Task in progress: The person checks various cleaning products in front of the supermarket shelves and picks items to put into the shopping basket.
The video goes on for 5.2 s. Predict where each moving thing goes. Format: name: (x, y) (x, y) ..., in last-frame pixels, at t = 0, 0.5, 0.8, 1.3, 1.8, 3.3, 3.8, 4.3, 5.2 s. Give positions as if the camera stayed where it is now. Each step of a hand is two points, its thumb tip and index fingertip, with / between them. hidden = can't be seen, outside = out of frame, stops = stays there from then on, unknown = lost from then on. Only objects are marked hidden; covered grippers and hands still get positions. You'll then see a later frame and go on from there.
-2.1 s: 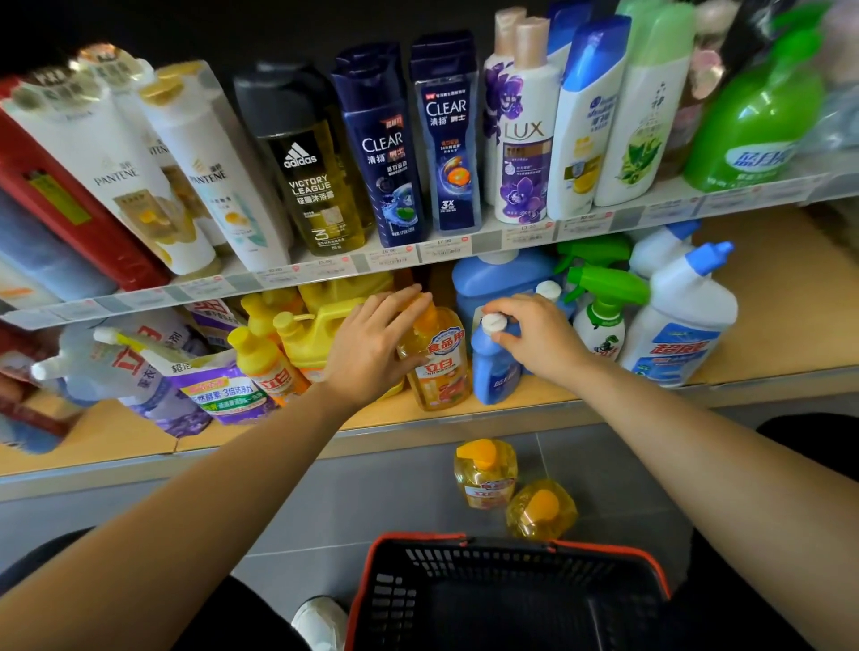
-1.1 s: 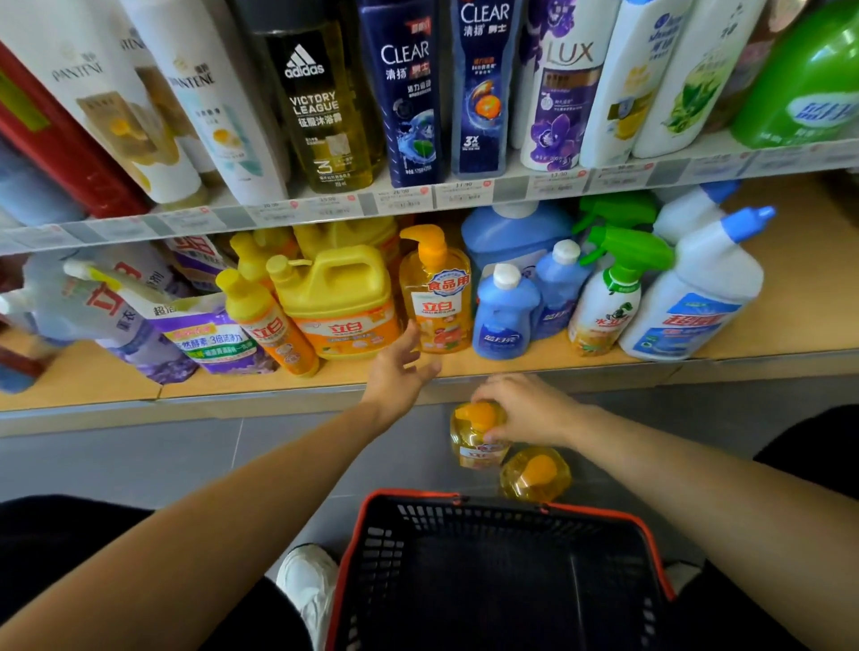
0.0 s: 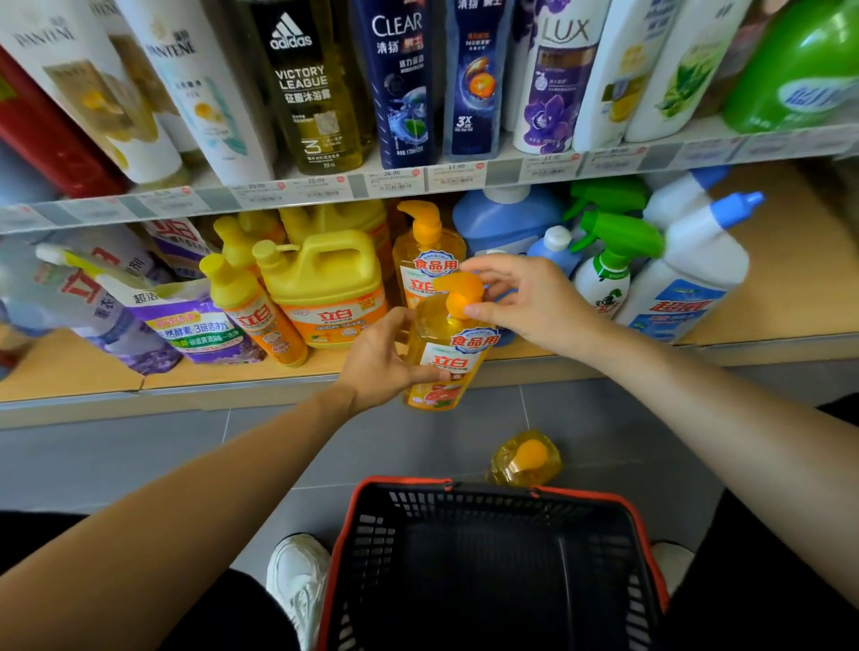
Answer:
orange dish soap pump bottle: (447, 349) (421, 296) (433, 308) (433, 299) (429, 233) stops
orange dish soap pump bottle: (526, 460) (526, 460) (522, 465) (509, 425) (490, 365) (423, 311) (420, 312) (434, 294) (434, 294)
yellow detergent jug with orange label: (325, 291) (325, 291) (325, 291) (325, 291) (325, 291) (325, 291) (328, 291) (328, 314) (479, 476)
left hand: (451, 371)/(423, 324) (430, 323)/(392, 287) (442, 329)/(406, 293) (443, 318)/(410, 289) (434, 389)/(423, 336) (433, 331)/(395, 303) (337, 280)/(321, 234) (342, 295)/(334, 270) (422, 352)/(431, 317)
right hand: (463, 312)/(458, 264) (520, 457)/(497, 421) (535, 477)/(513, 450) (511, 425)/(517, 417) (486, 329)/(479, 312) (439, 310)/(417, 237) (437, 306)/(421, 231) (437, 314)/(426, 229) (477, 440)/(483, 320)

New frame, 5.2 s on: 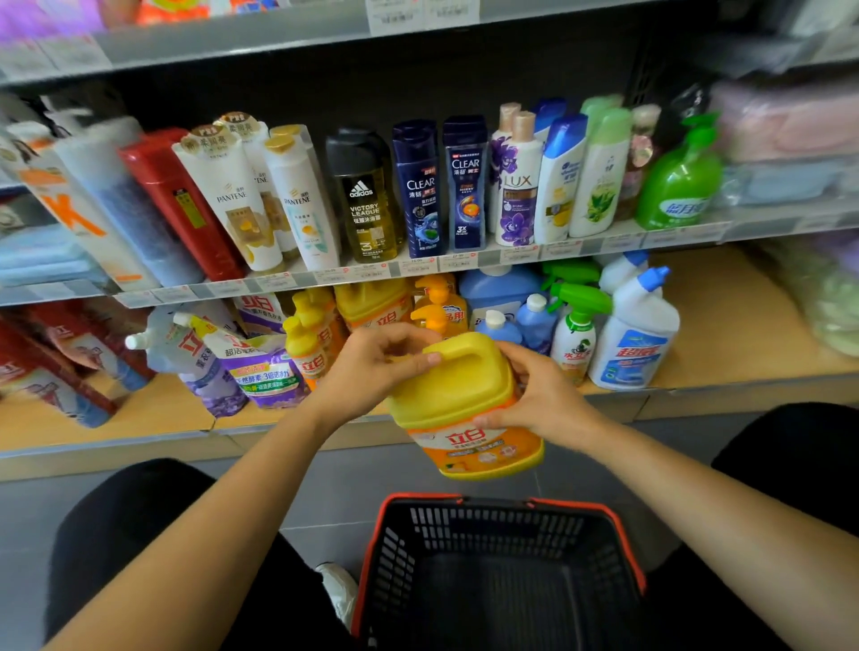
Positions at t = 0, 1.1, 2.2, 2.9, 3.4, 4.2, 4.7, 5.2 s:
yellow detergent jug with orange label: (466, 407) (502, 427) (540, 414) (533, 408) (540, 424) (549, 346) (528, 324) (486, 403)
left hand: (436, 358)/(441, 342) (494, 393)/(501, 370) (490, 387)/(497, 361) (496, 379)/(486, 345) (501, 402)/(512, 367) (509, 397)/(488, 353) (490, 363)/(452, 322) (491, 419)/(468, 347)
right hand: (473, 422)/(476, 347) (527, 399)/(531, 376) (536, 386)/(536, 361) (531, 376)/(534, 351) (556, 380)/(549, 353) (613, 295)/(617, 279) (629, 291)/(622, 279) (536, 407)/(527, 347)

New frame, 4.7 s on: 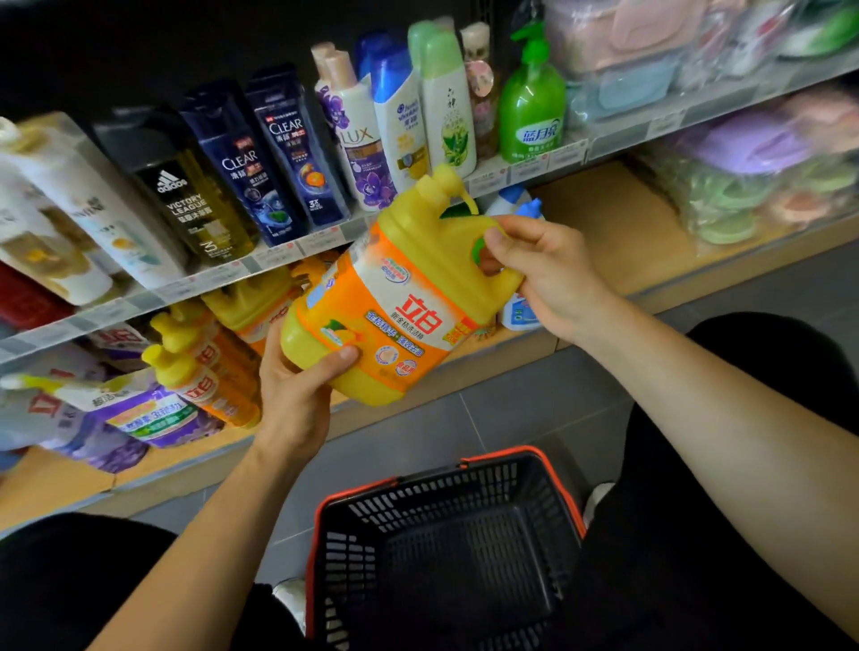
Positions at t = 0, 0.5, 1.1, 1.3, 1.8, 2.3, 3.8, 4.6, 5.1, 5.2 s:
yellow detergent jug with orange label: (400, 295) (377, 389) (384, 413) (392, 408) (399, 391) (388, 369) (384, 364) (378, 334) (323, 356) (310, 371)
left hand: (359, 350)/(322, 312) (372, 410)/(335, 338) (389, 440)/(369, 356) (382, 410)/(381, 361) (378, 385)/(365, 356) (340, 357)/(326, 321) (308, 349)/(310, 319) (364, 404)/(370, 397) (256, 401)/(248, 396) (240, 404)/(231, 395)
right hand: (488, 237)/(480, 225) (427, 380)/(408, 318) (395, 443)/(377, 365) (397, 433)/(378, 361) (394, 411)/(386, 346) (399, 383)/(393, 316) (392, 359)/(386, 301) (400, 299)/(396, 275) (382, 355)/(377, 330) (373, 369)/(370, 352)

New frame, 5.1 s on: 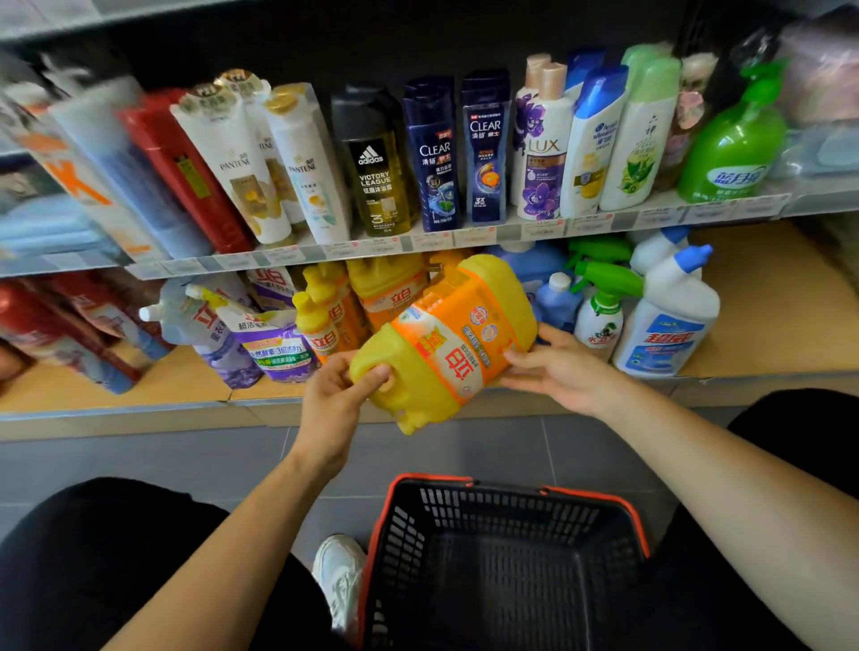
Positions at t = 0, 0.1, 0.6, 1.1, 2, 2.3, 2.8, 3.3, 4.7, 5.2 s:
yellow detergent jug with orange label: (446, 344) (430, 354) (382, 430) (405, 441) stops
yellow detergent jug with orange label: (391, 287) (391, 287) (391, 287) (391, 287) (390, 292) (394, 295) (388, 310) (372, 343) (527, 455) (490, 389)
left hand: (389, 366)/(377, 360) (378, 365)/(367, 355) (391, 399)/(376, 390) (422, 411)/(411, 403) (397, 325)/(371, 308) (414, 306)/(365, 290) (408, 328)/(372, 306) (391, 350)/(359, 329) (480, 389)/(484, 371) (469, 343)/(472, 337)
right hand: (503, 359)/(502, 334) (489, 369)/(487, 353) (457, 348)/(454, 312) (459, 350)/(469, 305) (453, 338)/(468, 307) (451, 338)/(468, 307) (452, 338)/(466, 308) (455, 341)/(466, 305) (497, 391)/(526, 375) (481, 358)/(513, 355)

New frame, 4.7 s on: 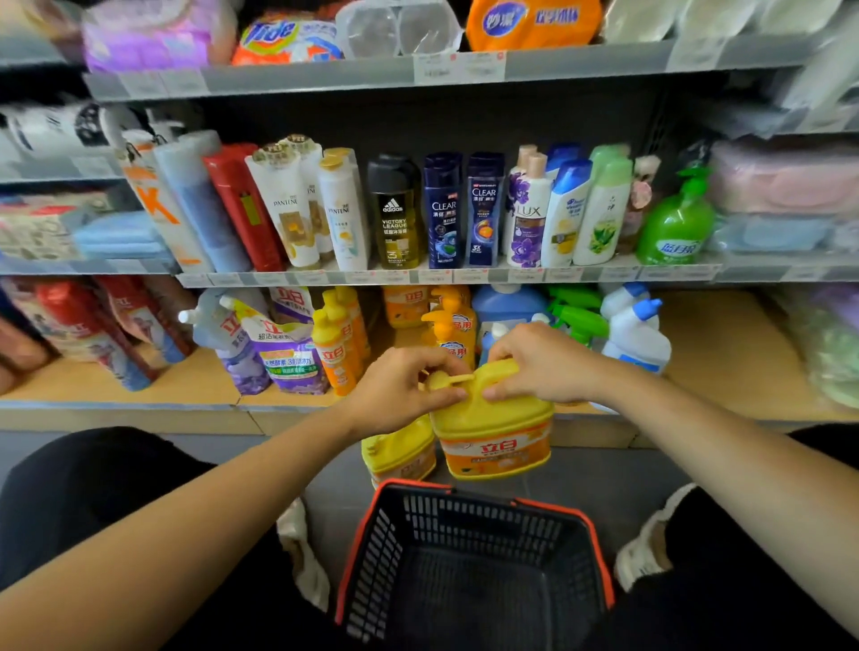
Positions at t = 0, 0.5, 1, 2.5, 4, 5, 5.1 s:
yellow detergent jug with orange label: (491, 420) (472, 385) (472, 372) (490, 406) (440, 325) (459, 389) (460, 386)
left hand: (464, 387)/(468, 375) (458, 356)/(462, 353) (446, 347)/(455, 329) (475, 360)/(474, 374) (421, 332)/(402, 286) (466, 377)/(472, 351) (466, 372)/(470, 352)
right hand: (477, 391)/(500, 381) (467, 370)/(493, 369) (486, 359)/(499, 360) (484, 387)/(499, 384) (510, 335)/(535, 288) (457, 416)/(464, 357) (457, 414)/(467, 361)

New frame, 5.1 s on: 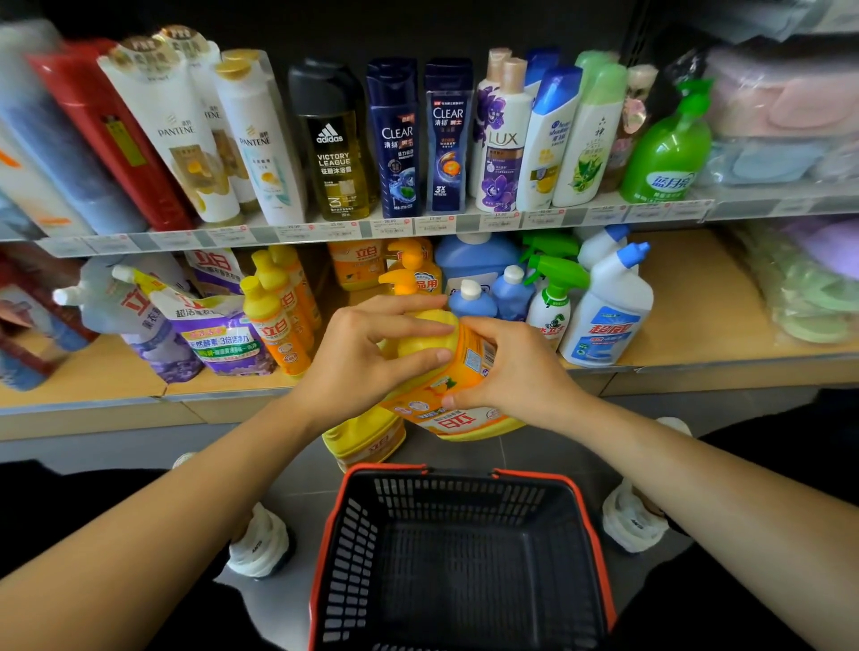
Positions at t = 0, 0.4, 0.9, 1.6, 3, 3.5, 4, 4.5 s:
yellow detergent jug with orange label: (365, 436) (365, 436) (365, 436) (365, 436) (365, 436) (350, 430) (374, 430) (388, 424)
yellow detergent jug with orange label: (443, 377) (464, 370) (457, 358) (453, 352) (332, 329) (247, 412) (298, 444) (323, 449)
left hand: (444, 351)/(446, 323) (439, 335)/(443, 294) (406, 309)/(397, 325) (379, 314)/(376, 320) (285, 343)/(273, 338) (258, 375)/(233, 380) (312, 410)/(305, 420) (335, 386)/(334, 380)
right hand: (435, 401)/(442, 333) (440, 382)/(456, 338) (451, 376)/(466, 318) (456, 372)/(469, 307) (397, 332)/(400, 307) (361, 417)/(353, 383) (381, 425)/(377, 407) (386, 351)/(390, 333)

